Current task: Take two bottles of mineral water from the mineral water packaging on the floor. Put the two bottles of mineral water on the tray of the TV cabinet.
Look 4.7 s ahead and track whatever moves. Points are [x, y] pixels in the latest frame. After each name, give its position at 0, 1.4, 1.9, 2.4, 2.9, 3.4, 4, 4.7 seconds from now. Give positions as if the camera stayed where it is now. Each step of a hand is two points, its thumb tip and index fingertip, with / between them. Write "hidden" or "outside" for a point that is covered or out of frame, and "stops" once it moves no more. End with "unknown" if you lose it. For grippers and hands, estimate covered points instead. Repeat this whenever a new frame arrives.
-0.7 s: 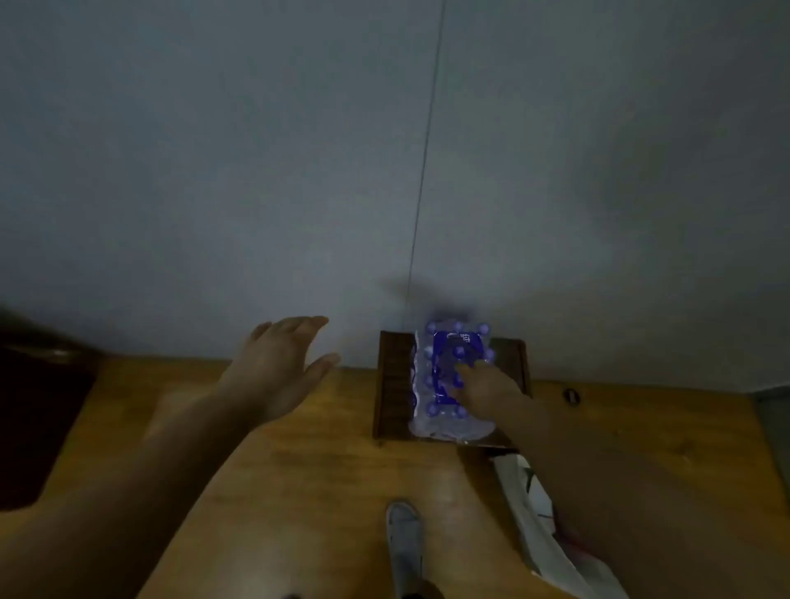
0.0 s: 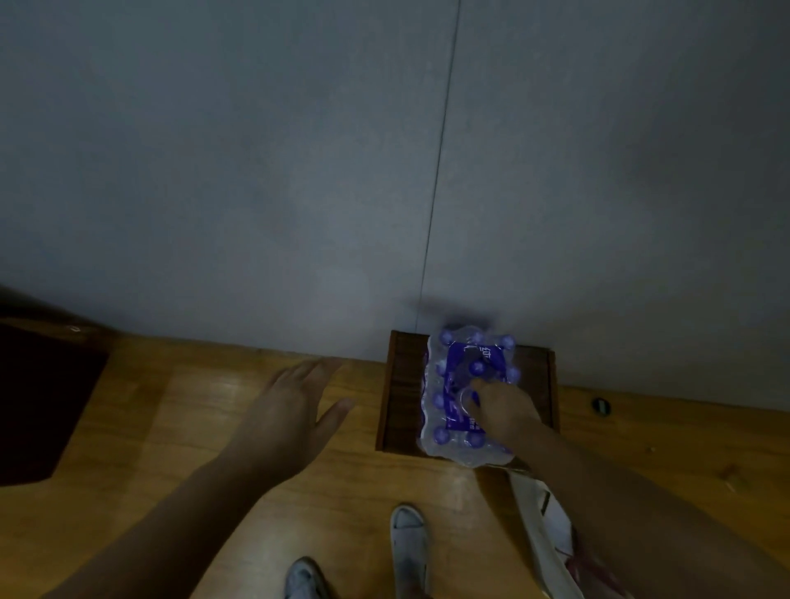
water bottle with purple cap and label: hidden [269, 403] outside hidden hidden hidden outside outside
water bottle with purple cap and label: hidden [469, 375] [152, 398] hidden outside outside outside outside
left hand: [352, 398]/[340, 356] [291, 465]/[259, 395] outside unknown
right hand: [469, 394]/[476, 396] [473, 357]/[484, 352] [148, 351]/[178, 356] unknown

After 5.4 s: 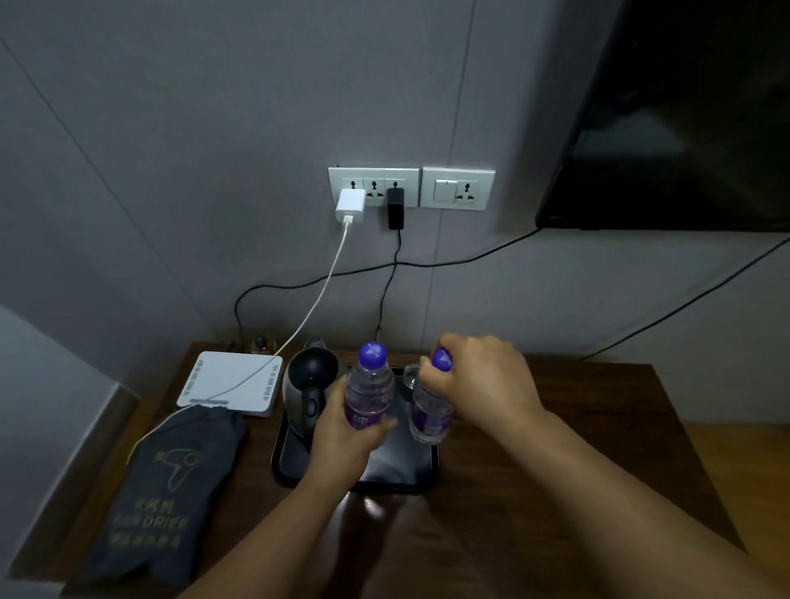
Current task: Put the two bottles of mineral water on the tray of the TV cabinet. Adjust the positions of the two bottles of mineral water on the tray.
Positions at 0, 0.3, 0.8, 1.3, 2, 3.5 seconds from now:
water bottle with purple cap and label: [369, 393] [376, 404] [381, 404] [385, 403] [383, 397] [383, 394]
water bottle with purple cap and label: [432, 401] [418, 418] [414, 418] [416, 418] [415, 405] [417, 390]
left hand: [394, 426]/[369, 374] [397, 429]/[378, 389] [397, 423]/[383, 393] [399, 434]/[384, 399] stops
right hand: [421, 358]/[445, 367] [409, 384]/[426, 386] [406, 383]/[428, 390] [402, 438]/[422, 396] [395, 432]/[405, 409] [402, 422]/[423, 395]

